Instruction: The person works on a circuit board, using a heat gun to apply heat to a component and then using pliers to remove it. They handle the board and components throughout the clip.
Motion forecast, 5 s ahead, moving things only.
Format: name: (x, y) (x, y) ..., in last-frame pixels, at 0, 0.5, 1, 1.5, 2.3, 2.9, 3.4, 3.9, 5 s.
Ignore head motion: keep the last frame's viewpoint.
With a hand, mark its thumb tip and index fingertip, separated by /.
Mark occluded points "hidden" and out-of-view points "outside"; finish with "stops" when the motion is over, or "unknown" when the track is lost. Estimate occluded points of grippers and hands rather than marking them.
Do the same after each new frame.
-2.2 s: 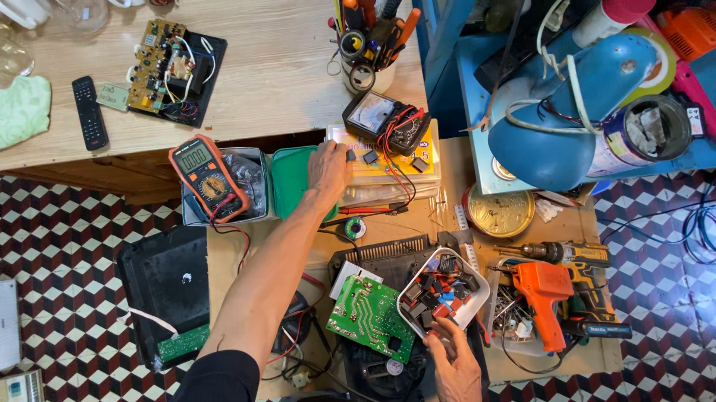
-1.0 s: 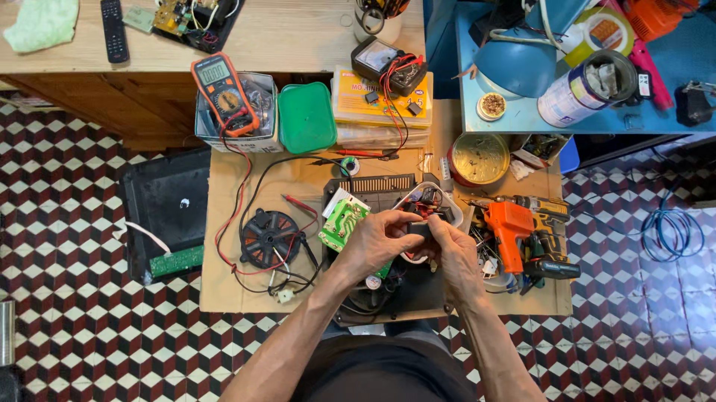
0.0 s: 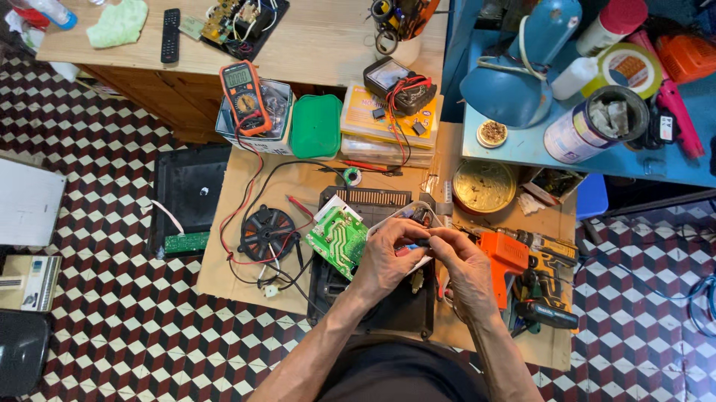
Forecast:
small black box capacitor: (422, 241) (415, 230) (424, 229) (423, 229) (450, 190) (471, 135) (484, 127) (489, 126) (490, 124)
left hand: (424, 249)/(422, 234) (411, 238)/(409, 224) (417, 236)/(417, 224) (418, 237)/(419, 223) (433, 182)/(443, 196) (462, 146)/(460, 129) (478, 129)/(476, 119) (481, 119)/(479, 121) (478, 125)/(480, 123)
right hand: (438, 239)/(430, 232) (430, 231)/(418, 220) (442, 230)/(426, 222) (442, 231)/(427, 223) (466, 193)/(461, 185) (488, 137)/(480, 130) (499, 126)/(494, 123) (495, 131)/(494, 119) (490, 137)/(498, 120)

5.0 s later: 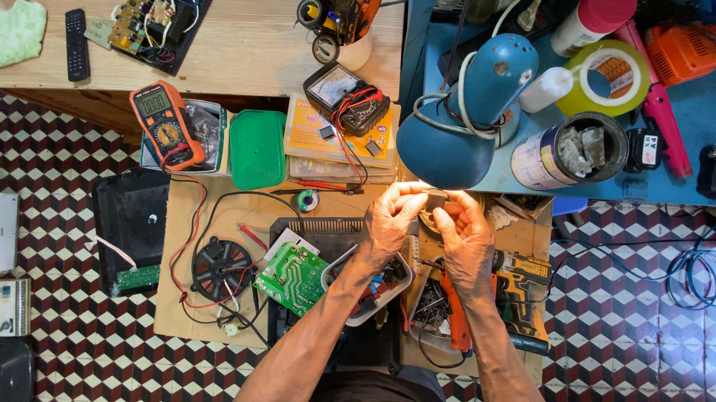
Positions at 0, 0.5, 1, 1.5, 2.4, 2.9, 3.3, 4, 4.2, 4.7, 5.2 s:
small black box capacitor: (436, 195) (437, 204) (437, 209) (434, 210) (427, 208) (420, 212) (427, 206) (428, 210) (424, 210) (426, 222) (379, 231)
orange soldering gun: (451, 288) (451, 288) (451, 288) (451, 288) (451, 288) (451, 288) (451, 288) (451, 288) (451, 288) (451, 288) (466, 286)
left hand: (422, 199)/(425, 191) (422, 203)/(426, 197) (419, 209)/(424, 205) (417, 204)/(421, 202) (412, 205)/(419, 202) (406, 208)/(412, 208) (407, 209)/(415, 202) (409, 211)/(415, 202) (408, 210)/(414, 202) (415, 223)/(424, 220) (376, 237)/(379, 226)
right hand: (437, 213)/(445, 189) (436, 216)/(445, 198) (433, 221)/(442, 204) (431, 222)/(431, 204) (436, 209)/(427, 199) (429, 214)/(423, 204) (428, 211)/(433, 201) (424, 214)/(437, 205) (421, 215)/(433, 206) (434, 233)/(432, 226) (461, 305)/(465, 319)

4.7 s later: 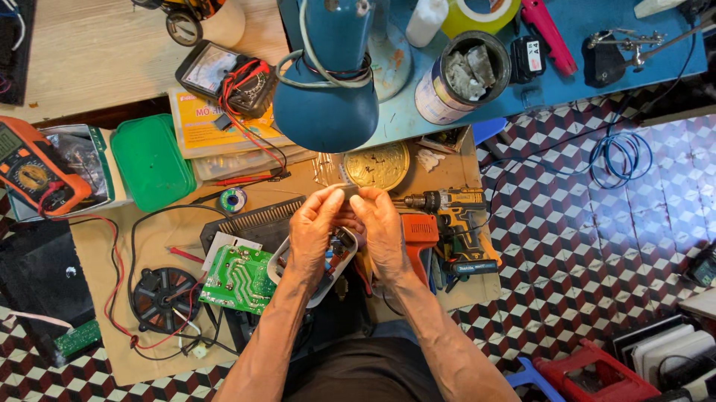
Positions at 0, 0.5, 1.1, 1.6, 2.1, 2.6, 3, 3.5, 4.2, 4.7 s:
small black box capacitor: (348, 192) (307, 215) (316, 210) (325, 176) (337, 182) (334, 187) (337, 187) (332, 188) (334, 191) (336, 193)
orange soldering gun: (416, 232) (412, 236) (455, 273) (433, 234) (417, 239) (414, 240) (410, 241) (417, 241) stops
left hand: (338, 197)/(347, 190) (305, 222)/(307, 210) (307, 219)/(304, 198) (320, 183)/(319, 169) (331, 188)/(332, 172) (329, 194)/(329, 178) (332, 192)/(331, 178) (326, 194)/(327, 180) (330, 197)/(330, 181) (331, 199)/(330, 183)
right hand: (357, 201)/(355, 194) (411, 256)/(419, 266) (410, 286)/(416, 264) (388, 245)/(390, 233) (388, 254)/(396, 237) (397, 254)/(389, 252) (394, 259)/(387, 247) (397, 258)/(392, 253) (393, 257)/(395, 250) (396, 260)/(396, 249)

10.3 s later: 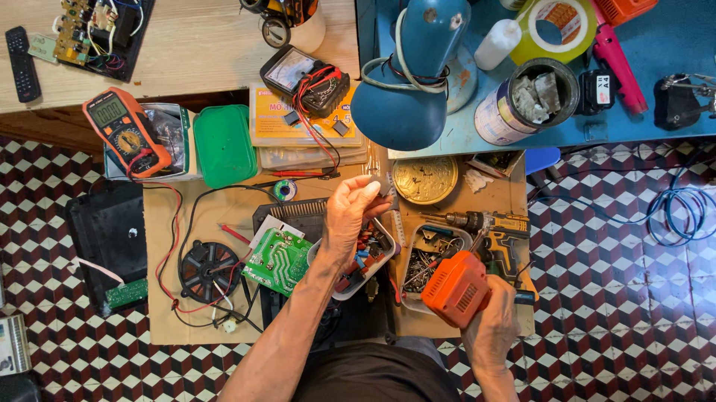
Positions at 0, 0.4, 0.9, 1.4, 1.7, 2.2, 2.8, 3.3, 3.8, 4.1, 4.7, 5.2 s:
small black box capacitor: (381, 186) (380, 220) (376, 228) (385, 219) (386, 218) (366, 268) (343, 325) (322, 348) (318, 343) (329, 350) (406, 292) (388, 233)
orange soldering gun: (456, 288) (448, 314) (447, 252) stops
green and yellow circuit board with heatsink: (279, 260) (279, 260) (279, 260) (279, 260) (279, 260) (279, 260) (273, 270) (266, 277) (233, 288) (251, 291) (352, 276) (345, 260)
left hand: (373, 186)/(373, 181) (371, 221)/(375, 214) (363, 227)/(370, 219) (375, 224)/(383, 215) (382, 224)/(381, 213) (350, 290)/(341, 274) (233, 279)/(235, 275) (220, 286)/(230, 287) (180, 313)/(189, 313) (179, 300)/(192, 296) (309, 242)/(325, 242) (305, 227)/(321, 225)
right hand: (459, 298)/(486, 281) (472, 337)/(481, 312) (463, 277)/(475, 251) (453, 276)/(471, 249) (459, 266)/(471, 251) (370, 264)/(364, 254) (349, 325)/(347, 311) (325, 351)/(330, 329) (323, 343)/(321, 328) (338, 346)/(325, 334) (412, 286)/(414, 271) (390, 234)/(392, 224)

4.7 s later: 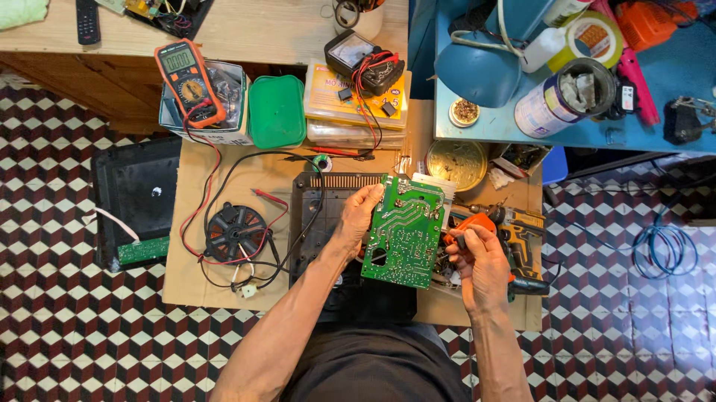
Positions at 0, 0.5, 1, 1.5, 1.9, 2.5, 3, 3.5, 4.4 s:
small black box capacitor: (462, 241) (444, 193) (432, 190) hidden hidden hidden hidden hidden (433, 191)
green and yellow circuit board with heatsink: (404, 231) (395, 219) (391, 222) (381, 218) (390, 209) (393, 196) (400, 196) (418, 198) (407, 221)
left hand: (380, 186)/(392, 190) (373, 176)/(382, 180) (370, 181)/(377, 184) (362, 183)/(364, 185) (368, 185)/(370, 188) (383, 184)/(382, 190) (384, 179)/(389, 178) (397, 180)/(405, 175) (395, 181)/(395, 183)
right hand: (471, 233)/(469, 225) (448, 193)/(446, 188) (435, 192)/(434, 182) (418, 199)/(410, 186) (388, 213)/(397, 181) (392, 220)/(403, 188) (395, 197)/(411, 168) (418, 193)/(437, 172) (437, 203)/(435, 186)

